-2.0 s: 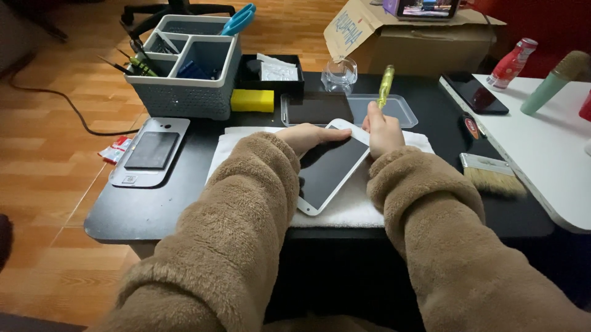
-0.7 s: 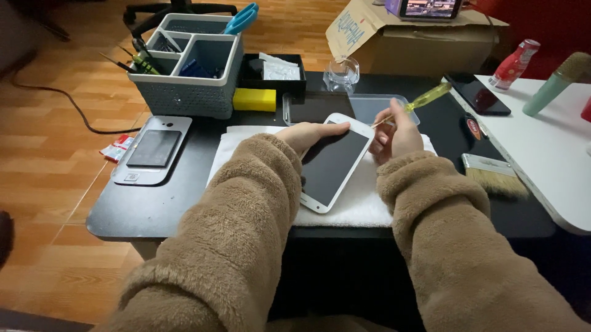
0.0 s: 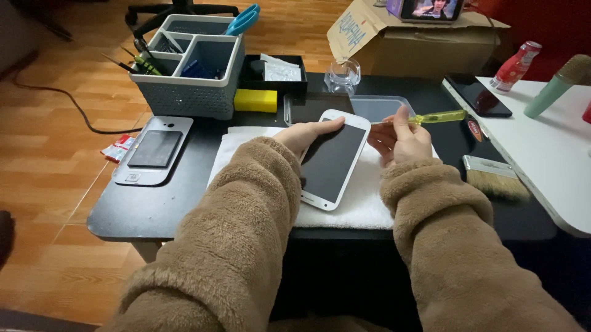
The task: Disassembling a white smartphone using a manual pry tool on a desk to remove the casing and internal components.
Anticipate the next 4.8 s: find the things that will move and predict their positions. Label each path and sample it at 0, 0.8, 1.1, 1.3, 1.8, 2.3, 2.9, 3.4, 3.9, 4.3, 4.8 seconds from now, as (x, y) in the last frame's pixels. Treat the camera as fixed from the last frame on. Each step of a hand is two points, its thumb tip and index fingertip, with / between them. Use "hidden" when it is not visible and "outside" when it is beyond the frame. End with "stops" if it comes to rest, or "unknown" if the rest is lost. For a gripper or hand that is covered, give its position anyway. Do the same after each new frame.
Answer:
white smartphone body with screen and circuit board: (331, 160) (334, 163) (336, 165) (336, 166) (336, 168) (334, 165) (331, 156) (331, 154) (329, 147) (328, 144) (324, 139)
yellow-handled screwdriver: (420, 119) (418, 115) (417, 110) (417, 114) (388, 91) (392, 99) (415, 123) (415, 129) (411, 128) (411, 129) (407, 118)
left hand: (349, 125)/(342, 140) (356, 136)/(340, 148) (357, 142)/(337, 151) (359, 143)/(341, 153) (360, 143)/(341, 154) (357, 140)/(340, 152) (345, 122)/(340, 137) (341, 115)/(340, 133) (333, 106)/(337, 127) (339, 123)/(336, 123) (330, 114)/(326, 112)
right hand: (405, 103)/(386, 121) (392, 111)/(385, 128) (388, 113)/(382, 133) (389, 115)/(383, 133) (370, 111)/(373, 131) (369, 112)/(375, 132) (387, 110)/(377, 127) (379, 114)/(374, 128) (373, 116)/(368, 127) (373, 116)/(368, 126) (367, 111)/(365, 122)

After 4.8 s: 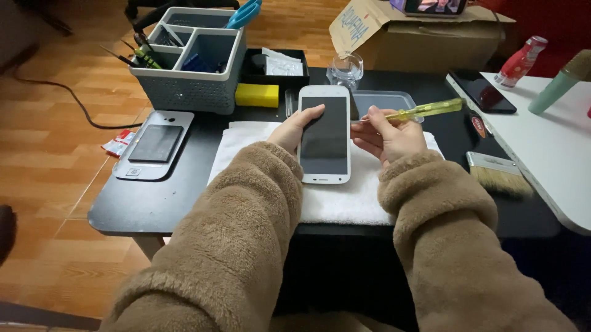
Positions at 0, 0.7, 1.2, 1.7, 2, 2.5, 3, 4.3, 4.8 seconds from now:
white smartphone body with screen and circuit board: (325, 135) (322, 133) (334, 132) (328, 121) (329, 120) (330, 124) (328, 124) (321, 116) (320, 115)
yellow-handled screwdriver: (409, 113) (396, 107) (412, 120) (409, 120) (412, 120) (410, 119) (406, 118) (400, 115) (405, 115)
left hand: (331, 109)/(327, 107) (329, 106)/(327, 112) (341, 116)/(335, 111) (340, 116)/(327, 110) (341, 116)/(329, 107) (339, 118)/(327, 112) (340, 116)/(327, 114) (328, 104)/(319, 118) (328, 102)/(321, 107)
right hand: (368, 106)/(367, 118) (348, 117)/(351, 126) (373, 109)/(367, 122) (378, 105)/(365, 121) (381, 107)/(368, 119) (377, 109)/(366, 126) (374, 113)/(367, 132) (357, 120)/(353, 135) (371, 114)/(363, 130)

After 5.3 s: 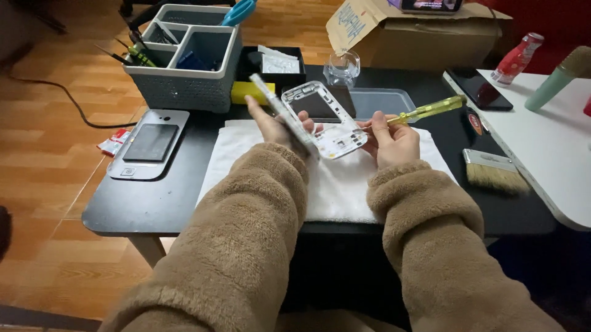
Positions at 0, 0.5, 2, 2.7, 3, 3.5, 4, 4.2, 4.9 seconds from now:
white smartphone body with screen and circuit board: (284, 116) (287, 122) (305, 158) stops
white phone midframe: (324, 120) (347, 106) (353, 99) (339, 105) (339, 102) (341, 97) (343, 91) (346, 92) (356, 88)
yellow-handled screwdriver: (415, 114) (436, 120) (440, 128) (431, 126) (428, 127) (413, 138) (387, 139) (394, 137) (401, 137)
left hand: (245, 101)/(293, 106) (236, 88)/(267, 106) (361, 121)/(332, 117) (349, 134)/(332, 120) (351, 131)/(337, 120) (346, 132)/(335, 116) (356, 135)/(352, 119) stops
right hand: (376, 112)/(366, 126) (405, 108)/(389, 120) (420, 109)/(400, 117) (394, 108)/(387, 112) (392, 108)/(384, 112) (399, 110)/(387, 108) (377, 115)/(372, 116) (378, 114)/(375, 114) (382, 117)/(374, 112)

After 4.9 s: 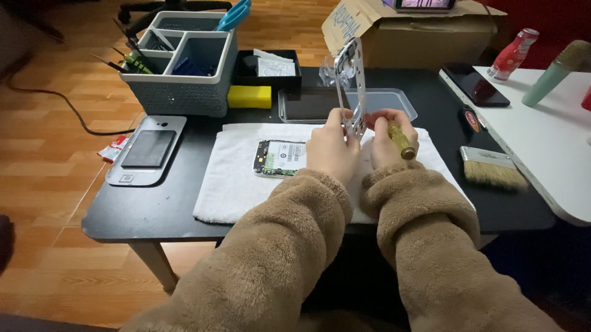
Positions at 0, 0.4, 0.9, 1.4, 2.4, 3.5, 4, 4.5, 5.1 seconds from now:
white phone midframe: (351, 89) (357, 88) (365, 87) (289, 110) (146, 151) stops
yellow-handled screwdriver: (397, 136) (405, 138) (399, 137) (390, 151) (401, 149) (370, 169) (373, 158) (388, 122) (395, 113)
left hand: (352, 136)/(352, 118) (352, 139)/(354, 121) (354, 138)/(355, 121) (264, 123)/(266, 115) (98, 148)/(94, 152) (301, 141)/(294, 132) (304, 138)/(294, 131) (304, 140)/(296, 126) (320, 177)/(310, 127)
right hand: (377, 117)/(369, 112) (378, 117)/(372, 110) (365, 120)/(376, 109) (364, 166)/(364, 143) (384, 140)/(375, 134) (359, 159)/(356, 154) (360, 149)/(358, 144) (388, 122)/(378, 118) (398, 114)/(396, 103)

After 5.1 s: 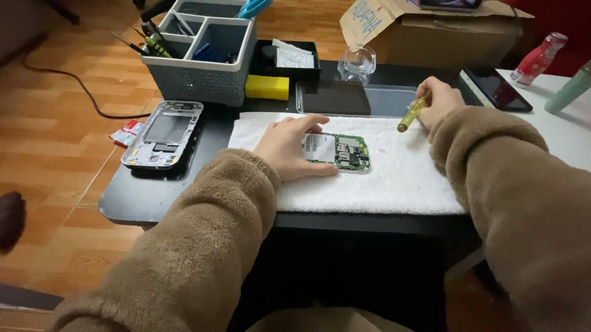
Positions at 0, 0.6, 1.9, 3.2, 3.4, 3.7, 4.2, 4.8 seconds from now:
white smartphone body with screen and circuit board: (323, 152) (323, 148) (322, 147) (353, 147) stops
yellow-handled screwdriver: (413, 112) (391, 154) (394, 164) (497, 94) (517, 101) (502, 125) (471, 130) (472, 136)
left hand: (336, 171)/(329, 121) (334, 167)/(322, 117) (334, 165)/(319, 116) (368, 166)/(352, 122) (368, 163)/(355, 124) (357, 127)/(351, 133) (346, 112)/(346, 143) (346, 115)/(339, 151)
right hand: (415, 113)/(415, 102) (385, 143)/(388, 136) (378, 154)/(386, 150) (469, 76)/(446, 108) (482, 98)/(493, 105) (487, 129)/(484, 121) (475, 132)/(466, 120) (486, 130)/(463, 119)

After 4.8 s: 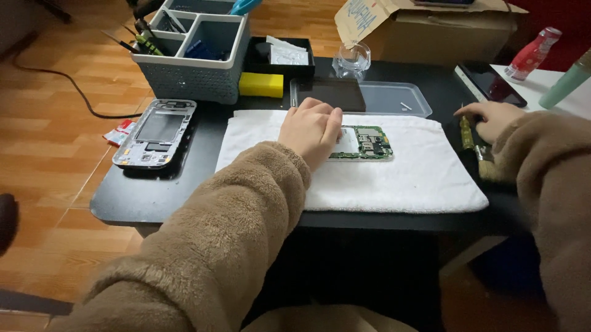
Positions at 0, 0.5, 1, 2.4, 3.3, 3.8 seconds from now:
left hand: (340, 111)/(334, 147) (354, 141)/(345, 124) (356, 143)/(345, 118) (365, 160)/(347, 118) stops
right hand: (481, 125)/(458, 114) (415, 133)/(406, 130) (376, 107)/(382, 113) (382, 129)/(377, 126) stops

